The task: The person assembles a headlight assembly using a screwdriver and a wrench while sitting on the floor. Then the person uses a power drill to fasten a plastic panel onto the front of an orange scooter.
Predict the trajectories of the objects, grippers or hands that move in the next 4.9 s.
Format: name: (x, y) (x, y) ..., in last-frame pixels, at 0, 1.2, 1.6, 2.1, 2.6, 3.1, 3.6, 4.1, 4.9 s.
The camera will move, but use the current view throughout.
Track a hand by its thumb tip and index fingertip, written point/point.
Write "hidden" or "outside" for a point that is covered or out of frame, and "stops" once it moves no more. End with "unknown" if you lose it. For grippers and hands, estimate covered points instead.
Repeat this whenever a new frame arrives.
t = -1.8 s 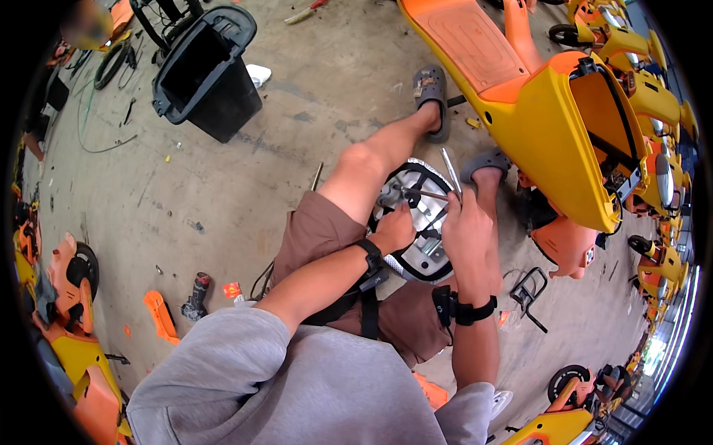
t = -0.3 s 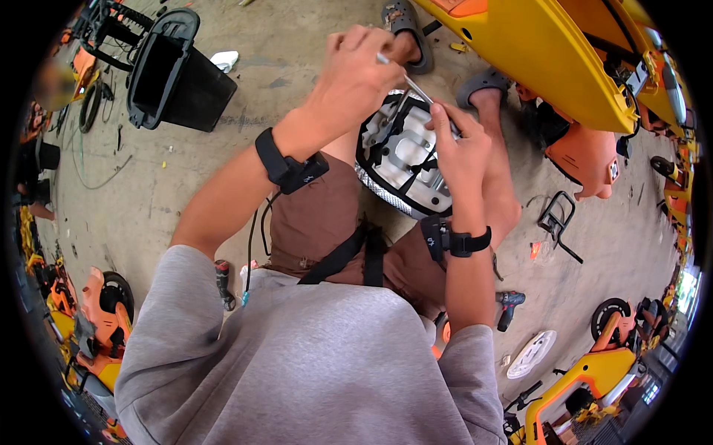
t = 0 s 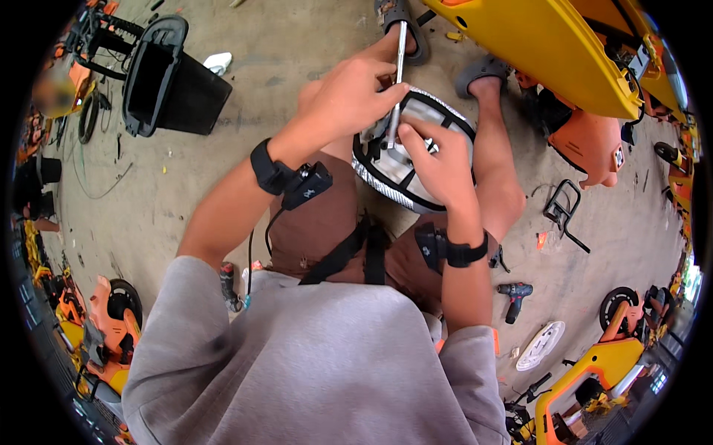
silver T-handle socket wrench: (398, 87) (405, 74) (412, 79) (402, 73) (408, 88) (412, 85) (398, 77) (407, 86) (414, 90)
left hand: (404, 91)/(397, 79) (397, 62)/(398, 52) (401, 81)/(410, 67) (415, 85)/(408, 66) (394, 108)/(406, 86) (395, 81)/(387, 69) (405, 84)/(402, 77) (397, 89)/(403, 65) (413, 104)/(430, 68)
right hand: (409, 122)/(404, 114) (418, 98)/(419, 107) (435, 95)/(442, 70) (424, 111)/(420, 109) (409, 103)/(408, 66) (405, 106)/(414, 129) (420, 102)/(422, 87) (429, 97)/(438, 85) (449, 106)/(450, 78)

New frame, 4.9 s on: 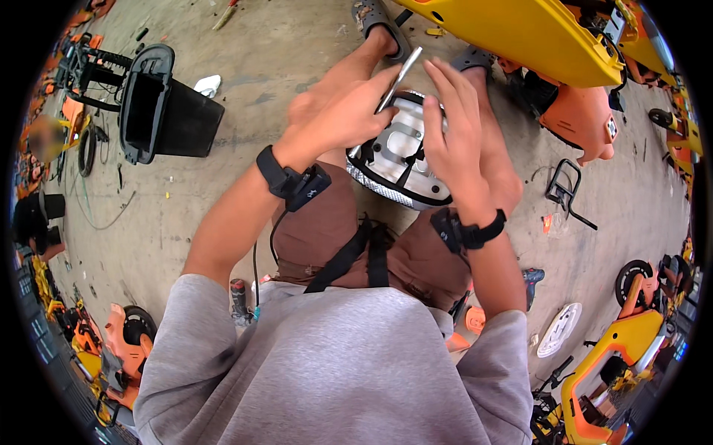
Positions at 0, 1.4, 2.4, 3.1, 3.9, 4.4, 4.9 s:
silver T-handle socket wrench: (393, 88) (392, 89) (407, 101) (387, 100) (383, 104) (407, 124) (399, 93)
left hand: (395, 101)/(406, 64) (424, 43)/(413, 42) (412, 158)/(401, 76) (366, 116)/(391, 91) (421, 46)/(422, 39) (424, 98)/(446, 55) (406, 88)/(395, 64)
right hand: (428, 98)/(425, 71) (396, 96)/(382, 115) (415, 80)/(415, 59) (398, 88)/(400, 87) (379, 113)/(389, 130) (392, 126)/(389, 128) (364, 122)/(365, 118)

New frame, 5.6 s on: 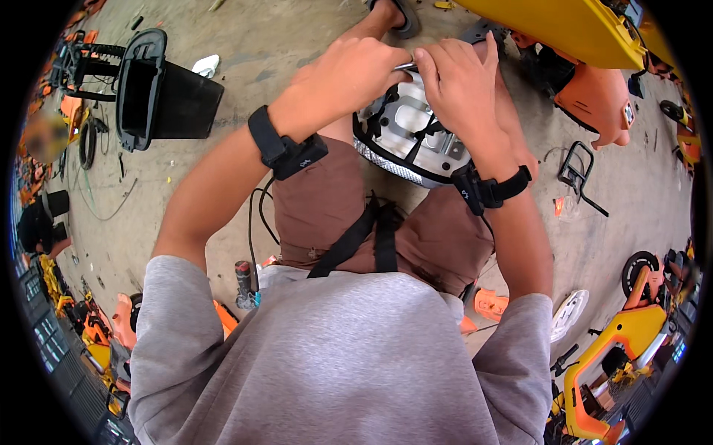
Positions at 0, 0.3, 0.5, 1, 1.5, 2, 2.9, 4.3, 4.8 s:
silver T-handle socket wrench: (405, 67) (399, 67) (398, 68) (405, 69) (394, 80) (388, 76) (405, 52) (408, 90) (402, 81)
left hand: (404, 77)/(404, 64) (397, 77)/(387, 58) (403, 76)/(398, 55) (412, 23)/outside (403, 50)/(405, 42) (416, 70)/(418, 52) (390, 46)/(379, 49) (408, 117)/(415, 29) (391, 111)/(418, 66)
right hand: (421, 53)/(425, 57) (417, 74)/(428, 86) (413, 78)/(424, 87) (417, 78)/(403, 106) (404, 78)/(385, 95) (427, 69)/(425, 20) (408, 78)/(401, 64) (436, 44)/(422, 41) (420, 75)/(432, 71)

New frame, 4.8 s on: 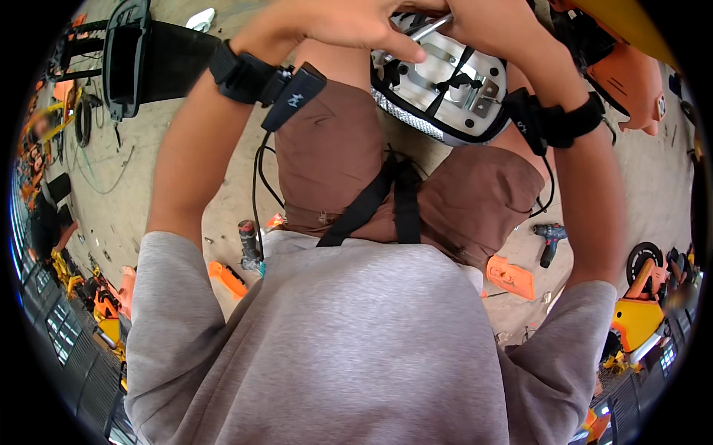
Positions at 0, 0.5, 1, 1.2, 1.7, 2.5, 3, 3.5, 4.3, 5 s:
silver T-handle socket wrench: (436, 24) (424, 4) (431, 4) (430, 1) outside (416, 4) (420, 17) (420, 20) (436, 3) (427, 13)
left hand: (424, 56)/(458, 8) (416, 8)/outside outside outside outside outside (429, 43)/outside (437, 51)/(413, 27) (419, 16)/(410, 8) outside
right hand: (456, 21)/(469, 18) (447, 15)/(462, 11) (427, 12)/(428, 10) (425, 20)/(424, 23) outside/(406, 22) outside outside (416, 3)/(421, 3) (447, 3)/(460, 7) (439, 5)/(449, 5)

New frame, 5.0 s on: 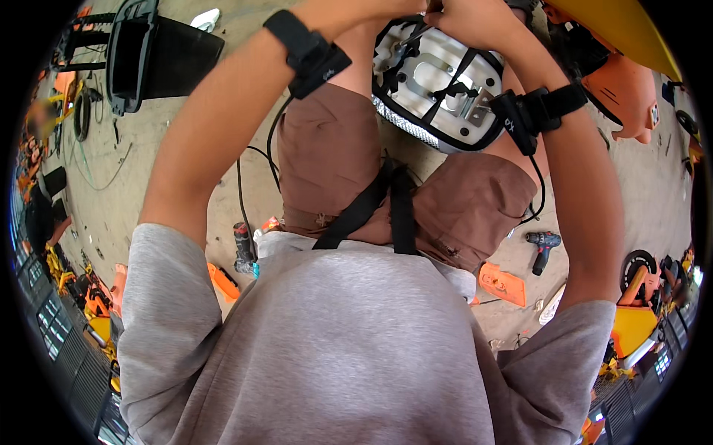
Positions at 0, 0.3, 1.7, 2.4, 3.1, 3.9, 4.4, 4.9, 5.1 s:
silver T-handle socket wrench: (424, 22) (432, 3) (499, 50) (451, 63) (442, 58) (385, 23) (383, 42) (407, 32) (399, 38)
left hand: outside outside outside outside (437, 109)/(431, 31) (326, 10)/outside (401, 39)/outside (408, 40)/(407, 26) (407, 44)/(403, 29)
right hand: (436, 14)/(445, 15) (417, 15)/(423, 11) outside/(484, 34) (449, 25)/(445, 67) (441, 16)/(411, 4) (434, 51)/(436, 53) (398, 91)/(395, 97) (501, 84)/(483, 86) (501, 83)/(483, 84)

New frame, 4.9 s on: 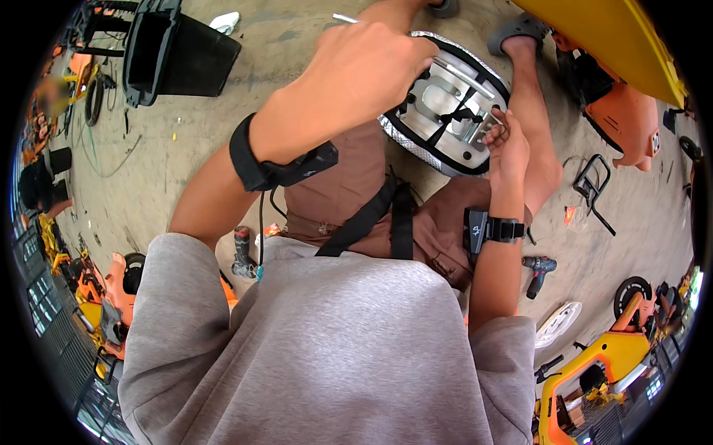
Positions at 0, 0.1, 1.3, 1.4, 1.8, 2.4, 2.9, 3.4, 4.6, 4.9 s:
silver T-handle socket wrench: (421, 58) (414, 63) (408, 67) (400, 66) (397, 60) (394, 61) (429, 80) (436, 81) (421, 55) (426, 62)
left hand: (422, 66)/(422, 52) (421, 69)/(418, 54) (403, 82)/(417, 67) (391, 76)/(410, 54) (395, 70)/(399, 48) (415, 67)/(386, 56) (457, 99)/(439, 88) (419, 105)/(440, 68) (405, 60)/(422, 48) (412, 64)/(402, 50)
right hand: (507, 111)/(490, 112) (507, 111)/(490, 110) (504, 112)/(488, 111) (503, 111)/(487, 111) (502, 112)/(486, 111) (501, 111)/(485, 111) (478, 101)/(461, 108) (467, 68)/(467, 34) (452, 76)/(466, 52) (438, 107)/(442, 114)

